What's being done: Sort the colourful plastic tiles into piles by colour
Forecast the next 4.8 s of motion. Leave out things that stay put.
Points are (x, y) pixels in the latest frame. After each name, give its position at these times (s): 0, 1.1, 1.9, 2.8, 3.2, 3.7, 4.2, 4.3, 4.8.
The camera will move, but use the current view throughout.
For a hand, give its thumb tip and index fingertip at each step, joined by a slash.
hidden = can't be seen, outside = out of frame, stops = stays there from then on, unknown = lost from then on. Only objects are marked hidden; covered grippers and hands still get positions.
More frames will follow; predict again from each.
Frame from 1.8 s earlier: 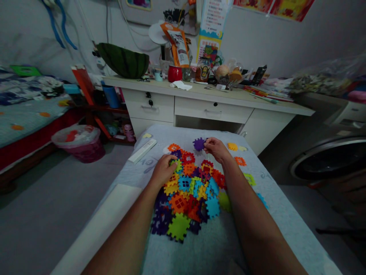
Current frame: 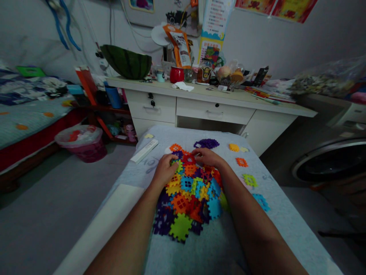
purple plastic tile: (178, 154) (181, 156) (206, 143) (211, 144) (212, 143) hidden hidden hidden hidden
purple plastic tile: hidden hidden hidden hidden hidden hidden (187, 157) (188, 156) (210, 140)
left hand: (176, 163)/(178, 159) (179, 165)/(178, 156) (182, 166)/(182, 159) stops
right hand: (196, 160)/(190, 157) (186, 161)/(180, 154) (210, 143)/(211, 142) (216, 149)/(212, 146) (197, 150)/(192, 146) (189, 157)/(183, 152) (191, 156)/(192, 156) (192, 154)/(193, 156) (212, 142)/(213, 141)

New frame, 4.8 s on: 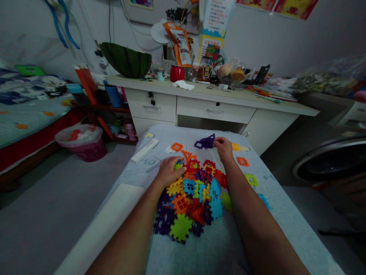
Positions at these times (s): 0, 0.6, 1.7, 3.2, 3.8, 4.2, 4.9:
purple plastic tile: (205, 176) (205, 176) (205, 176) (203, 172) (202, 145) (216, 141) (209, 142)
right hand: (213, 142)/(214, 140) (209, 146)/(207, 142) (214, 147)/(211, 141) (203, 169)/(202, 168) (207, 146)/(207, 145) (221, 142)/(220, 141) (216, 147)/(212, 145)

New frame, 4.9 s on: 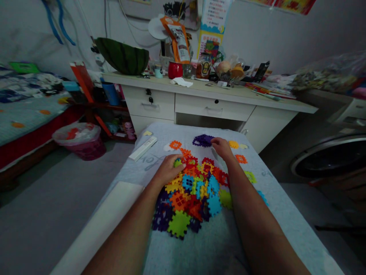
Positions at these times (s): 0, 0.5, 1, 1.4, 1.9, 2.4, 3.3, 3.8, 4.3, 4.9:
red plastic tile: (208, 163) (208, 163) (208, 163) (207, 161) (206, 162) (205, 161) (206, 162) (206, 162) (205, 161) (239, 152)
right hand: (214, 145)/(210, 143) (211, 163)/(208, 162) (211, 159)/(209, 159) (213, 159)/(209, 158) (211, 162)/(207, 159) (210, 162)/(207, 159) (238, 161)/(239, 156) (219, 167)/(217, 162) (208, 162)/(206, 156) (244, 150)/(242, 148)

